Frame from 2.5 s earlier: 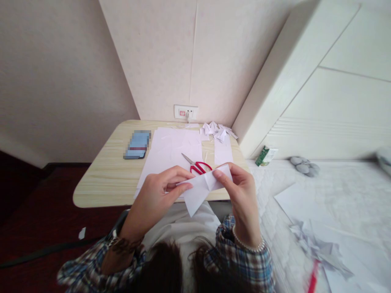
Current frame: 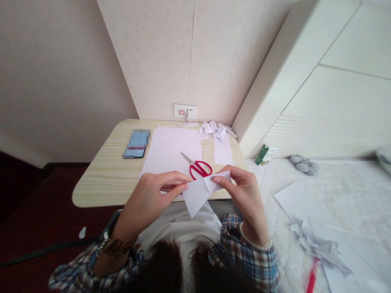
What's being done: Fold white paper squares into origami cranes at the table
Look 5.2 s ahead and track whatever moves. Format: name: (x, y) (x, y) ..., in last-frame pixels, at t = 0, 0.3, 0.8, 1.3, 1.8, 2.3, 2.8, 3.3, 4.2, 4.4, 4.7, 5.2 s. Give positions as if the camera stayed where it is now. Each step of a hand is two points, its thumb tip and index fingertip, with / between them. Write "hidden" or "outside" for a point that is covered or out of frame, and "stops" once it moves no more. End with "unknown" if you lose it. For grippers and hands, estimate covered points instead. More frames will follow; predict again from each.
white origami paper square: (202, 189) (198, 193) (198, 192) (198, 193) (196, 177) (198, 171) (199, 173) (192, 168) (175, 152) (181, 155) (192, 166) (198, 175)
left hand: (190, 184)/(194, 187) (194, 186)/(194, 190) (193, 186)/(195, 192) (193, 187)/(194, 194) (185, 177)/(185, 182) (187, 172)/(181, 180) (188, 173)/(182, 182) (180, 170)/(173, 179) (163, 158)/(154, 153) (167, 158)/(163, 147) (176, 163)/(185, 165) (188, 171)/(191, 173)
right hand: (211, 177)/(214, 181) (205, 179)/(209, 184) (210, 173)/(210, 183) (215, 169)/(211, 180) (235, 164)/(229, 165) (200, 171)/(203, 170) (202, 169)/(204, 176) (197, 172)/(199, 180) (206, 167)/(207, 168) (193, 184)/(200, 150) (205, 170)/(202, 166) (217, 162)/(213, 164)

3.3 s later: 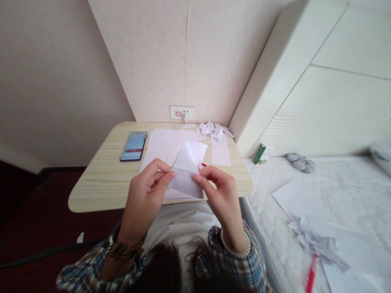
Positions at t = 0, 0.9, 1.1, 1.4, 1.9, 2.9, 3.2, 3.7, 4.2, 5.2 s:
white origami paper square: (188, 170) (170, 154) (176, 157) (188, 168) (194, 177) (197, 178) (199, 180) (196, 177) (199, 173) (199, 173)
left hand: (176, 172)/(170, 181) (159, 160)/(150, 156) (163, 160)/(159, 150) (171, 165)/(181, 167) (185, 173)/(188, 174) (194, 187)/(190, 162) (193, 189)/(191, 163) (194, 181)/(203, 170) (195, 187)/(203, 171) (195, 179)/(199, 177)
right hand: (193, 174)/(195, 181) (202, 168)/(203, 169) (190, 185)/(196, 151) (201, 172)/(198, 167) (213, 163)/(209, 165) (211, 175)/(206, 178) (220, 177)/(213, 181) (210, 172)/(214, 175) (209, 168)/(221, 150) (211, 165)/(216, 167)

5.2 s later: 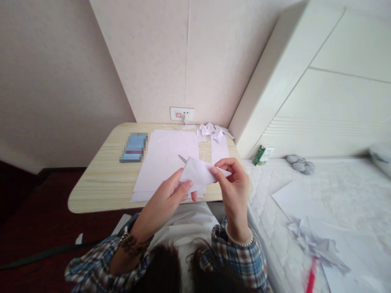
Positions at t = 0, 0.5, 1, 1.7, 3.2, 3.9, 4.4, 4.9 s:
white origami paper square: (199, 174) (193, 170) (190, 167) (189, 167) (194, 165) (197, 176) (193, 169) (186, 168)
left hand: (195, 180)/(198, 178) (187, 177)/(189, 180) (181, 174)/(181, 178) (188, 176)/(182, 180) (182, 176)/(178, 180) (184, 180)/(181, 185) (182, 176)/(178, 160) (174, 169)/(168, 164)
right hand: (211, 166)/(215, 169) (207, 169)/(211, 166) (207, 169)/(207, 165) (192, 174)/(195, 181) (221, 165)/(222, 176) (208, 175)/(211, 176) (207, 170)/(208, 168) (209, 171)/(200, 160)

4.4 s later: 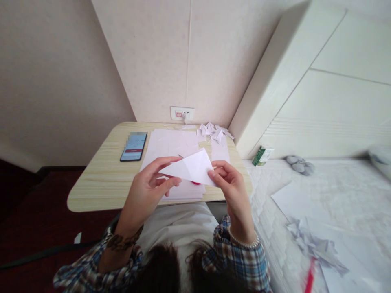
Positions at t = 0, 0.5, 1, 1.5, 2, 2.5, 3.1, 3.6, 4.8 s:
white origami paper square: (194, 168) (186, 167) (181, 167) (184, 171) (184, 169) (193, 178) (189, 172) (188, 173) (187, 170)
left hand: (183, 176)/(179, 160) (175, 169)/(168, 163) (170, 166)/(167, 168) (171, 167)/(166, 156) (172, 168)/(164, 158) (181, 181)/(181, 158) (174, 167)/(171, 164) (169, 165)/(172, 170) (177, 174)/(175, 181)
right hand: (208, 170)/(209, 168) (209, 171)/(201, 160) (196, 192)/(207, 150) (199, 189)/(202, 155) (201, 185)/(199, 159) (207, 170)/(203, 166) (201, 174)/(209, 155) (207, 169)/(208, 170) (196, 171)/(200, 167)

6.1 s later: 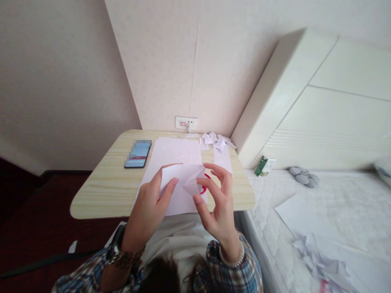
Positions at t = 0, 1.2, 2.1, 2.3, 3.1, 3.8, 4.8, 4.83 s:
white origami paper square: (183, 186) (194, 179) (191, 180) (194, 180) (198, 183) (193, 181) (193, 186) (194, 186)
left hand: (179, 177)/(178, 167) (176, 176)/(168, 177) (173, 176)/(172, 170) (166, 177)/(177, 172) (181, 180)/(180, 174) (192, 183)/(170, 154) (197, 189)/(179, 165) (197, 190)/(179, 165)
right hand: (194, 194)/(194, 185) (213, 178)/(215, 193) (215, 182)/(225, 168) (221, 181)/(211, 181) (217, 178)/(222, 177) (197, 186)/(218, 163) (205, 188)/(220, 164) (206, 187)/(220, 164)

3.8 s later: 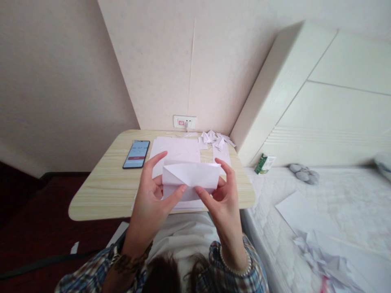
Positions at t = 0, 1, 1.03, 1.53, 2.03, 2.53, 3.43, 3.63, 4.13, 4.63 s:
white origami paper square: (191, 181) (191, 186) (191, 186) (191, 184) (189, 187) (192, 191) (199, 186) (199, 189) (196, 192) (183, 182)
left hand: (189, 183)/(166, 154) (195, 189)/(176, 164) (194, 189)/(176, 165) (190, 185)/(170, 162) unknown
right hand: (195, 186)/(215, 161) (203, 187)/(218, 162) (204, 186)/(218, 162) (197, 191)/(197, 180) (203, 191)/(196, 190) (202, 189)/(197, 185) (211, 183)/(206, 179) (210, 184)/(207, 182) (210, 187)/(207, 179) (222, 182)/(218, 189)

